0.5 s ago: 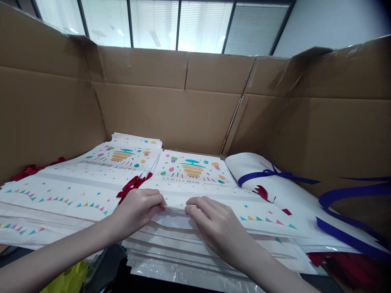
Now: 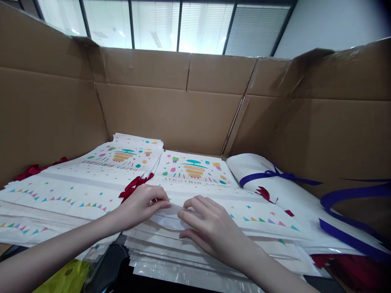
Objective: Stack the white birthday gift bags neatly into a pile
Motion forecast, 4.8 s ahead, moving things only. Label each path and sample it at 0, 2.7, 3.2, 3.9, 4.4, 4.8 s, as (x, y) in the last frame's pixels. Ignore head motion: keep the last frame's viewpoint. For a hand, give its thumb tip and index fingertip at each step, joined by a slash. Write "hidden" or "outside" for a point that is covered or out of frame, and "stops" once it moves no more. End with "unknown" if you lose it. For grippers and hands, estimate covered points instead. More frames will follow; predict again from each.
white birthday gift bag: (194, 187) (192, 190) (179, 190) (179, 190) (179, 190) hidden
white birthday gift bag: (103, 173) (103, 173) (103, 173) (94, 167) (112, 167) (189, 193)
left hand: (171, 202)/(166, 211) (168, 237)/(182, 229) (94, 215)/(108, 205) (90, 186)/(93, 189) (92, 205)/(101, 203) (165, 218)/(156, 220)
right hand: (181, 227)/(185, 223) (185, 224)/(182, 233) (162, 254)/(160, 250) (121, 187)/(115, 172) (182, 164)/(178, 168) (263, 223)/(253, 218)

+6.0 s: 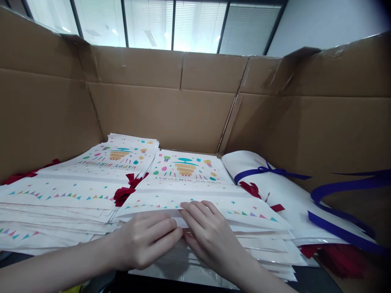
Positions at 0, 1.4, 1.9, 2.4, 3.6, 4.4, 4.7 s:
white birthday gift bag: (185, 186) (188, 189) (188, 189) (186, 189) (172, 181) (172, 181) hidden
white birthday gift bag: (95, 171) (95, 171) (95, 171) (95, 171) (77, 160) (136, 176) (183, 193)
right hand: (186, 225)/(179, 217) (179, 229)/(181, 240) (180, 231)/(181, 242) (181, 234)/(179, 242) (140, 190)/(135, 184) (203, 180)/(190, 186) (251, 226)/(242, 217)

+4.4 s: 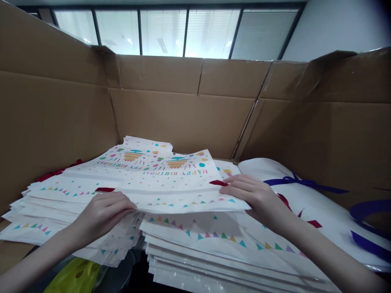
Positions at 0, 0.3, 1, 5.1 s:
white birthday gift bag: (171, 182) (212, 202) (218, 193) (214, 199)
left hand: (129, 208)/(134, 211) (190, 229)/(183, 233) (204, 211)/(206, 222) unknown
right hand: (236, 190)/(221, 195) (293, 245)/(280, 233) (222, 250)/(221, 249) (263, 260)/(253, 260)

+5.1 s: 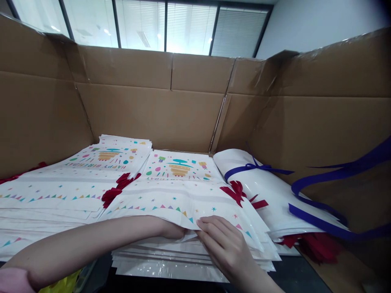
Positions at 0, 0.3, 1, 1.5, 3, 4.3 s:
white birthday gift bag: (84, 173) (84, 173) (84, 173) (84, 173) (73, 171) (181, 187)
right hand: (204, 235)/(197, 237) (209, 234)/(200, 235) (188, 242)/(177, 212) (185, 232)/(177, 198) (115, 188)/(111, 172) (257, 210)/(247, 216)

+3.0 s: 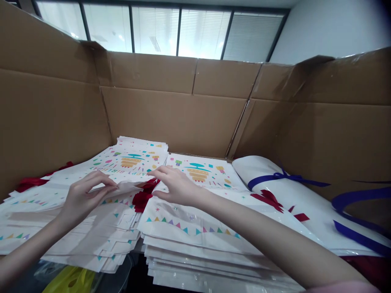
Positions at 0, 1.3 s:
white birthday gift bag: (110, 173) (224, 198)
left hand: (116, 187)/(115, 189) (194, 245)/(203, 230)
right hand: (153, 194)/(147, 177) (324, 231)/(305, 235)

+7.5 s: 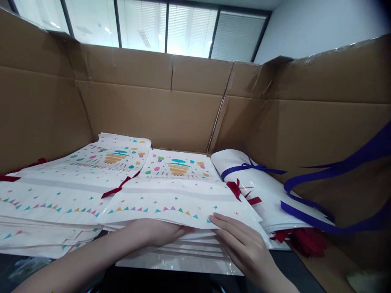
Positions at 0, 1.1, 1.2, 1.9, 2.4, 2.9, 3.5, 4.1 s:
white birthday gift bag: (178, 187) (161, 183) (161, 183) hidden hidden hidden hidden hidden
white birthday gift bag: (87, 177) (71, 159) (68, 156) (162, 185) (170, 188) (168, 183) stops
right hand: (224, 234)/(212, 230) (174, 219)/(173, 192) (159, 193)/(156, 167) (217, 211)/(212, 211) (202, 237)/(196, 219) (199, 204)/(188, 209) (188, 208)/(183, 214) (183, 206)/(178, 212)

